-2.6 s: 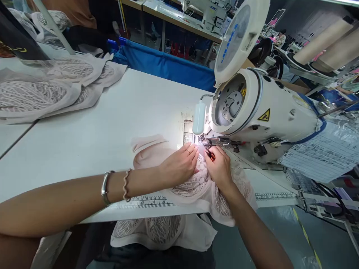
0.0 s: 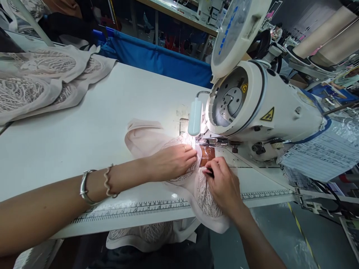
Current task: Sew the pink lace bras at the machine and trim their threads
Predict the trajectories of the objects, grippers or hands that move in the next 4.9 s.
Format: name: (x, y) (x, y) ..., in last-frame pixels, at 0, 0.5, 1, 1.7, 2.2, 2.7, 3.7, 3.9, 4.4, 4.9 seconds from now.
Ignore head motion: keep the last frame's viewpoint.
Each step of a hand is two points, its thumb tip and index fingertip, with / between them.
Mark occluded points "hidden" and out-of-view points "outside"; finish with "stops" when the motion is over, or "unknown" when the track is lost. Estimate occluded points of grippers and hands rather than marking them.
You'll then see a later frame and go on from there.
pink lace bra: (192, 175) (194, 172) (195, 168) (196, 166) (198, 166) (197, 164) (197, 152) (196, 152) (195, 151) (198, 152)
black thread snips: (209, 172) (209, 169) (208, 163) (208, 160) (215, 169) (214, 170) (215, 158) (213, 160) (211, 158) (212, 151)
right hand: (205, 166)/(205, 169) (212, 170)/(199, 153) (211, 163)/(199, 148) (209, 157)/(197, 149) (214, 166)/(211, 161) (219, 163)/(202, 157) (218, 158)/(201, 148) (217, 158)/(199, 148) (216, 158)/(201, 148) (205, 153)/(208, 154)

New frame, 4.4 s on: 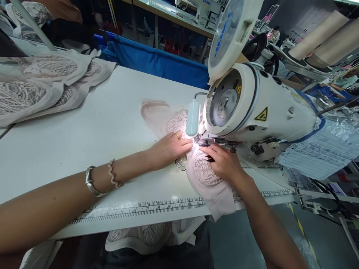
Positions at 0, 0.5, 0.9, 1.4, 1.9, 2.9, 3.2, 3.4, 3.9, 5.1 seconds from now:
pink lace bra: (194, 151) (197, 153) (196, 154) (194, 156) (185, 159) (181, 148) (179, 145) (177, 139) (176, 133) (173, 130)
black thread snips: (210, 158) (211, 152) (215, 151) (209, 160) (206, 159) (209, 164) (207, 163) (210, 168) stops
right hand: (215, 159)/(200, 148) (204, 153)/(207, 154) (209, 151)/(211, 154) (216, 159)/(198, 148) (211, 158)/(197, 147) (211, 157)/(197, 156) (211, 157)/(194, 154) (208, 158)/(196, 159) (208, 157)/(196, 156) (210, 158)/(200, 164)

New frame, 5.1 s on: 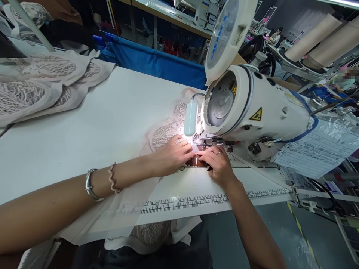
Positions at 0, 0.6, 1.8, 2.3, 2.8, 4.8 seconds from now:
pink lace bra: (171, 130) (169, 128) (168, 117) stops
pink lace bra: (34, 83) (34, 83) hidden outside hidden outside
black thread snips: (209, 168) (209, 163) (216, 179) (219, 181) (196, 241) (183, 213)
right hand: (208, 158)/(199, 164) (212, 155)/(199, 155) (218, 175)/(209, 170) (215, 176)/(211, 168) (174, 241)/(171, 259) (165, 208)/(180, 223)

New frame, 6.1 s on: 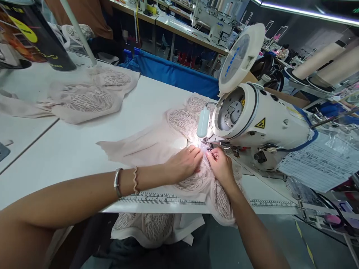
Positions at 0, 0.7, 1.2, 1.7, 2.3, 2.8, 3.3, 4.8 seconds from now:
pink lace bra: (205, 178) (205, 181) (206, 180) (206, 179) (204, 178) (200, 175) (201, 172) (203, 165)
black thread snips: (213, 155) (204, 161) (202, 162) (204, 159) (206, 160) (212, 167) (213, 169) (212, 161)
left hand: (199, 166)/(199, 157) (201, 174)/(199, 159) (203, 173)/(203, 153) (203, 171)/(202, 151) (193, 161)/(200, 165) unknown
right hand: (207, 152)/(209, 155) (209, 158)/(204, 157) (209, 160)/(201, 151) (210, 159)/(202, 150) (210, 160)/(202, 151) (209, 164)/(209, 165) (215, 169)/(207, 155) (217, 158)/(206, 152)

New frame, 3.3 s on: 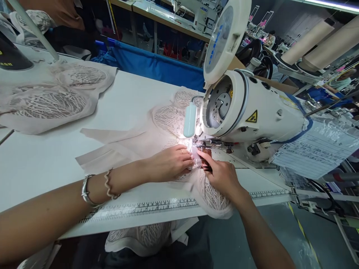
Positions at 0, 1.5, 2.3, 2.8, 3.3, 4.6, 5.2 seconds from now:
pink lace bra: (169, 118) (169, 118) (169, 118) (169, 118) (157, 104) outside hidden
pink lace bra: (194, 173) (195, 165) (196, 163) (195, 158) (196, 155) stops
black thread snips: (206, 167) (205, 159) (208, 163) (206, 155) (188, 190) (172, 190) outside
left hand: (192, 168)/(192, 170) (193, 167)/(192, 159) (192, 165)/(192, 157) (192, 159)/(191, 153) (150, 81)/(148, 89) (82, 225)/(106, 198) outside
right hand: (208, 167)/(199, 153) (210, 156)/(198, 150) (212, 159)/(196, 155) (205, 153)/(200, 148) (185, 183)/(180, 190) (157, 194)/(160, 203) outside

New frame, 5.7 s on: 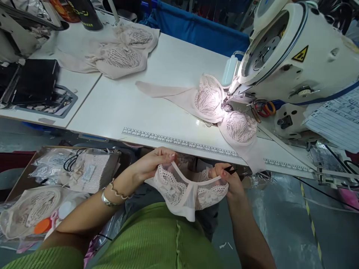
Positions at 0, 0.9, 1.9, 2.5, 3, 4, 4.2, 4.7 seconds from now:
pink lace bra: (190, 191) (198, 187) (193, 177) (196, 176) (196, 171) (208, 184) (209, 184) (212, 183)
black thread snips: (229, 170) (221, 192) (218, 198) (240, 193) (239, 185) (228, 185) (231, 186) (232, 183)
left hand: (178, 154)/(166, 170) (205, 192)/(207, 182) (179, 160)/(178, 160) (177, 161)/(177, 161) (175, 156)/(174, 159) (208, 176)/(201, 183) (207, 173)/(199, 181) (207, 172)/(202, 175)
right hand: (220, 169)/(225, 181) (206, 184)/(206, 192) (211, 183)/(207, 187) (224, 190)/(220, 192) (224, 173)/(229, 178) (212, 180)/(217, 178) (215, 181)/(218, 184) (219, 175)/(223, 180)

